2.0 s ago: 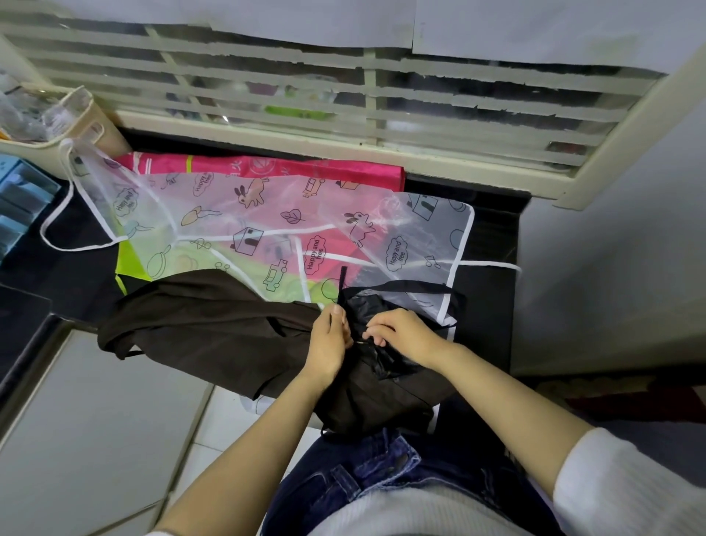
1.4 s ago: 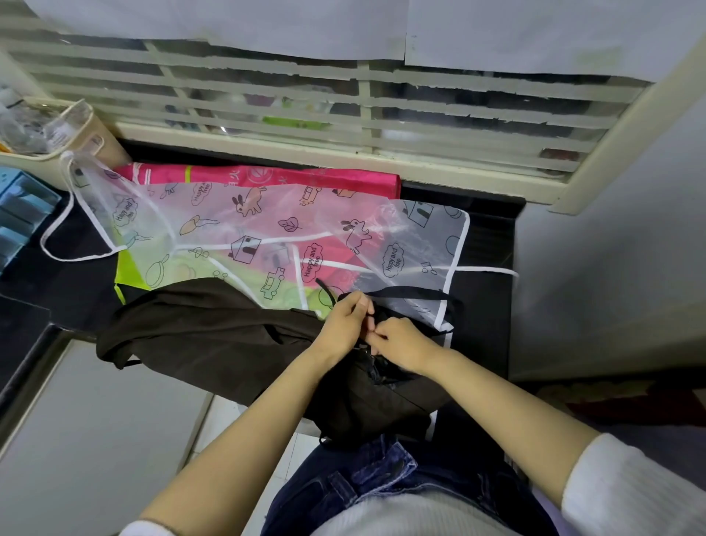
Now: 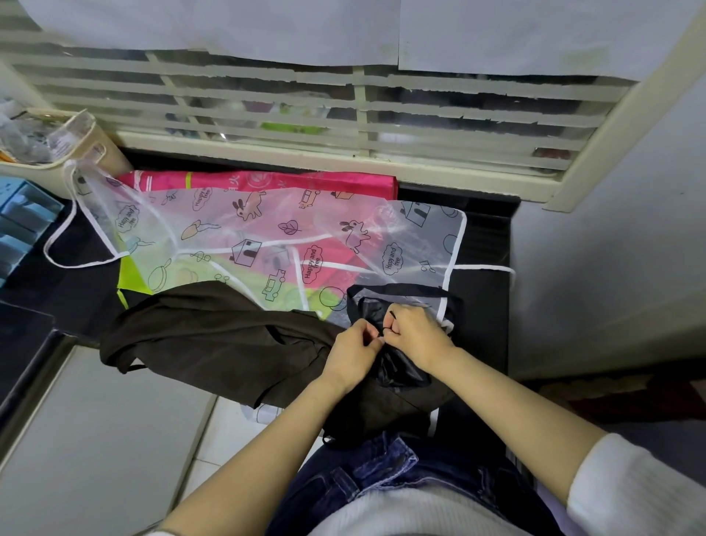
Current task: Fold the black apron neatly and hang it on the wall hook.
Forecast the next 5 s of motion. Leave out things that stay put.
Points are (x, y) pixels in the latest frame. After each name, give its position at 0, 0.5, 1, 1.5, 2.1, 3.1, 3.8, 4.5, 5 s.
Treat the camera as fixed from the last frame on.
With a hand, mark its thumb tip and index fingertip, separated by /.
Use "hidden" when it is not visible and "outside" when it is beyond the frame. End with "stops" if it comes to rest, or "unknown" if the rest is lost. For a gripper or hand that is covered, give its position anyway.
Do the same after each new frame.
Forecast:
black apron: (388, 345) (390, 344) (385, 341) (367, 301) (292, 215) (151, 185) outside (18, 288) outside
left hand: (381, 336)/(375, 339) (373, 333)/(367, 341) (346, 341)/(347, 345) (321, 273)/(318, 285) (141, 142)/(167, 158) unknown
right hand: (386, 326)/(387, 325) (380, 333)/(378, 332) (425, 335)/(421, 345) (390, 288)/(387, 308) (340, 188)/(315, 202) (45, 234)/(90, 206) outside outside unknown

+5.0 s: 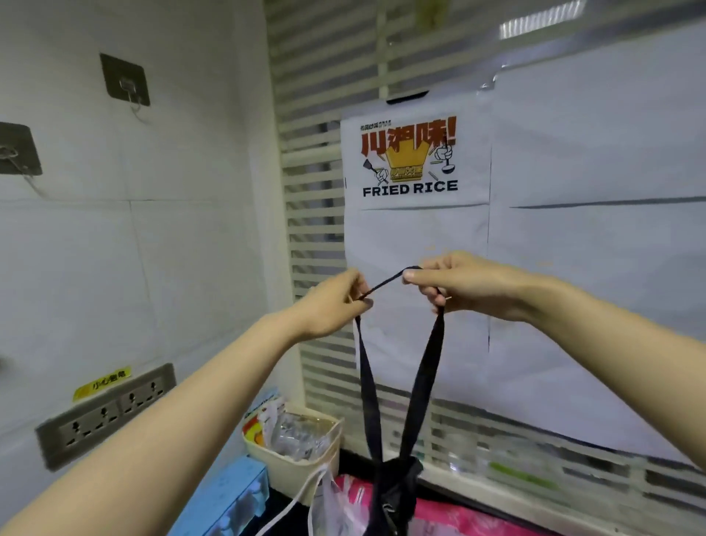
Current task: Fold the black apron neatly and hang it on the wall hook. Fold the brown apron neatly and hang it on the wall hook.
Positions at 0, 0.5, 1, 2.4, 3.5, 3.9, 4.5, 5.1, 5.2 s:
black apron: (394, 492) (484, 294) (431, 223) (422, 210) (423, 219) (423, 219) hidden hidden hidden
translucent cartoon-print apron: (342, 514) (342, 514) (342, 514) (342, 514) (342, 514) (342, 514) (342, 514) outside outside
left hand: (372, 300)/(365, 299) (412, 158)/(407, 153) (410, 105)/(415, 69) (399, 119)/(408, 80) outside outside outside outside outside
right hand: (398, 275)/(416, 292) (448, 105)/(444, 126) (457, 26)/(451, 31) (440, 76)/(425, 48) (565, 519)/(554, 486) outside outside outside outside

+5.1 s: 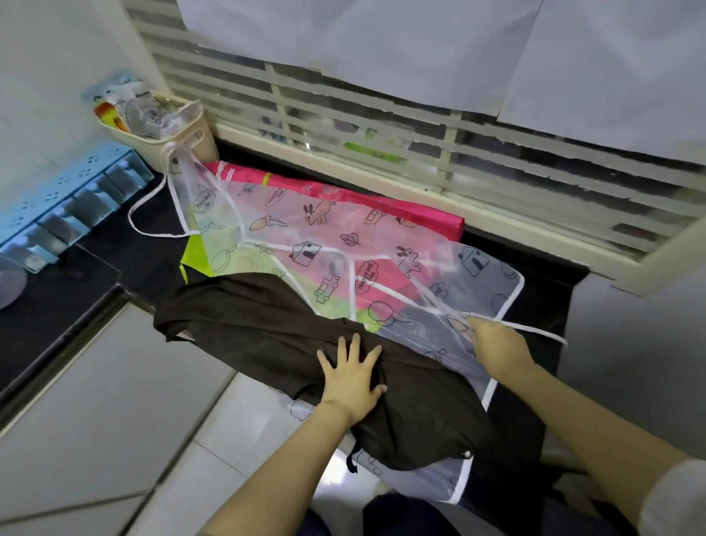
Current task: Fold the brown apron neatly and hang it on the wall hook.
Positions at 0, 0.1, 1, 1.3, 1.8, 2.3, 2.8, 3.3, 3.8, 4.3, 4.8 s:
brown apron: (325, 365) (329, 362) (358, 352) (356, 363) (365, 380) (389, 441) (394, 454) outside outside outside outside
translucent cartoon-print apron: (347, 265) (348, 263) (369, 269) stops
left hand: (384, 382)/(377, 340) (385, 386)/(378, 340) (384, 363)/(384, 343) (358, 373)/(368, 364) (348, 336)/(345, 343) (313, 388)/(318, 366) (290, 380)/(310, 359) (117, 421)/(118, 425) (1, 500)/outside outside outside
right hand: (477, 332)/(470, 328) (484, 318)/(481, 317) (407, 392)/(420, 346) (411, 414)/(428, 354) (406, 407)/(418, 353) (439, 391)/(449, 322) (399, 378)/(400, 382) (267, 433)/(257, 393) outside (193, 526)/outside (243, 513)/(219, 527)

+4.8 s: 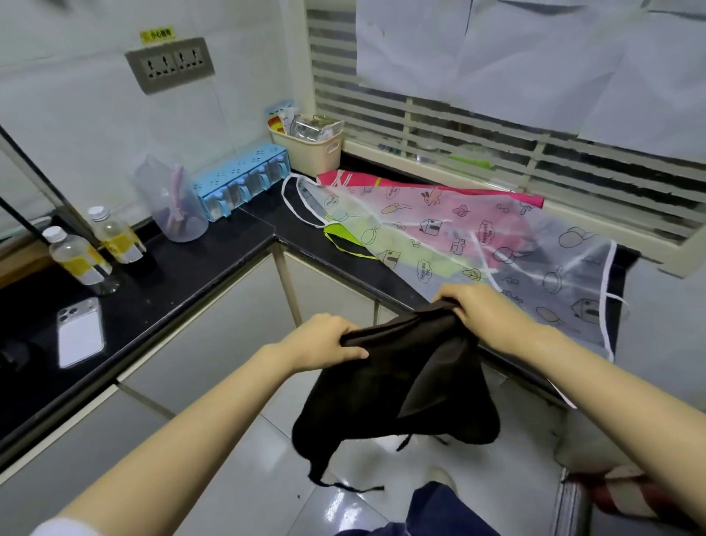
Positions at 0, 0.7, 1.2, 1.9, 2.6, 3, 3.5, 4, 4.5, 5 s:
brown apron: (397, 381) (374, 324) (382, 380) (420, 305) (419, 216) (397, 219) (389, 236) (389, 249) (388, 245) (407, 241)
left hand: (369, 350)/(354, 353) (290, 276)/(295, 269) (300, 327)/(294, 328) (329, 233)/(327, 220) (328, 138)/(328, 136) (333, 149)/(325, 150) (385, 224)/(398, 210) (388, 240)/(404, 229) (422, 248)/(438, 247) (472, 215)/(472, 215)
right hand: (454, 304)/(437, 313) (429, 265)/(426, 270) (465, 328)/(467, 330) (549, 210)/(547, 211) (503, 123)/(485, 119) (458, 138)/(452, 139) (428, 212)/(435, 198) (440, 263)/(450, 260) (417, 266)/(447, 262) (526, 252)/(527, 254)

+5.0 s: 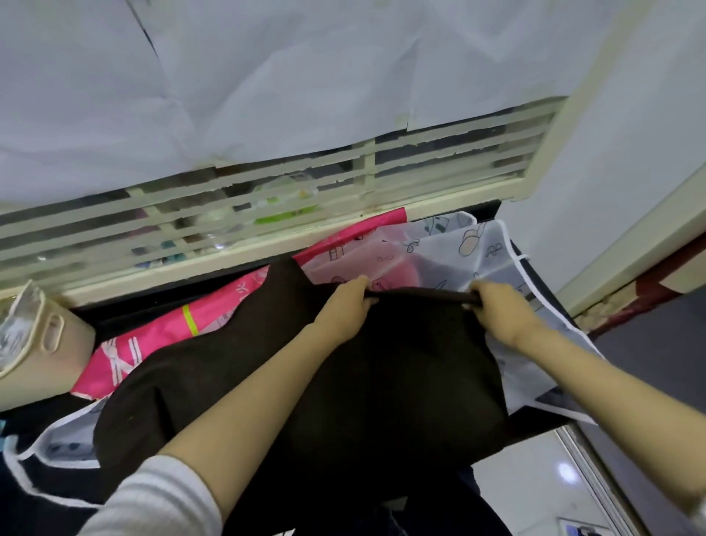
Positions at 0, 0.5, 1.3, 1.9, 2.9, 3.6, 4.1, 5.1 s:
brown apron: (331, 398) (402, 338) (390, 359) (393, 355) (437, 412) (450, 433) (450, 447) (439, 349)
left hand: (373, 298)/(374, 298) (392, 219)/(393, 219) (428, 336)/(420, 301) (483, 366)/(461, 345) (630, 499)/(574, 420) (528, 496)/(520, 471) outside/(535, 521) (334, 336)/(347, 339)
right hand: (467, 303)/(471, 304) (488, 177)/(479, 174) (502, 317)/(508, 294) (526, 339)/(542, 347) (599, 431)/(597, 431) outside/(589, 455) (620, 478)/(582, 473) (530, 240)/(513, 236)

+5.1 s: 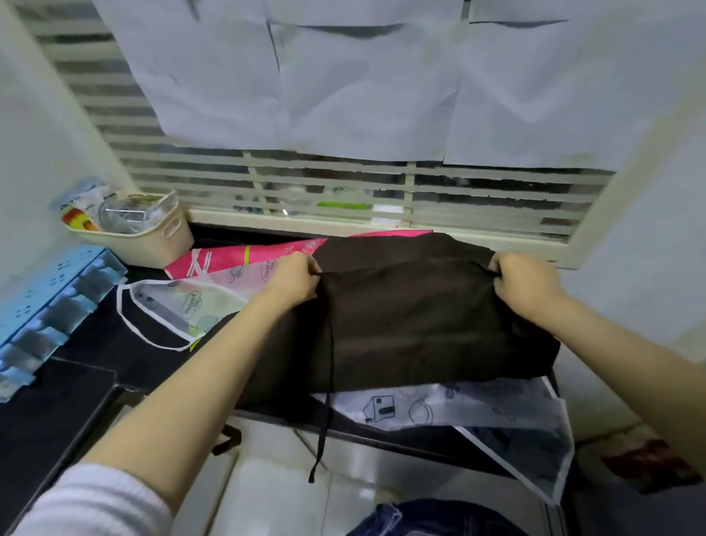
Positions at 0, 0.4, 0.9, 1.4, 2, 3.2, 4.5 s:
brown apron: (386, 326) (397, 300) (383, 294) (382, 297) (394, 354) (404, 375) (396, 353)
left hand: (310, 277)/(318, 283) (323, 248)/(339, 245) (388, 318)/(390, 305) (371, 338)/(385, 321) (385, 406)/(403, 397) (374, 303)/(371, 302) (368, 280)/(369, 274)
right hand: (505, 274)/(495, 267) (485, 233)/(475, 234) (429, 319)/(420, 302) (457, 338)/(436, 325) (470, 398)/(450, 382) (474, 331)/(482, 329) (384, 285)/(384, 274)

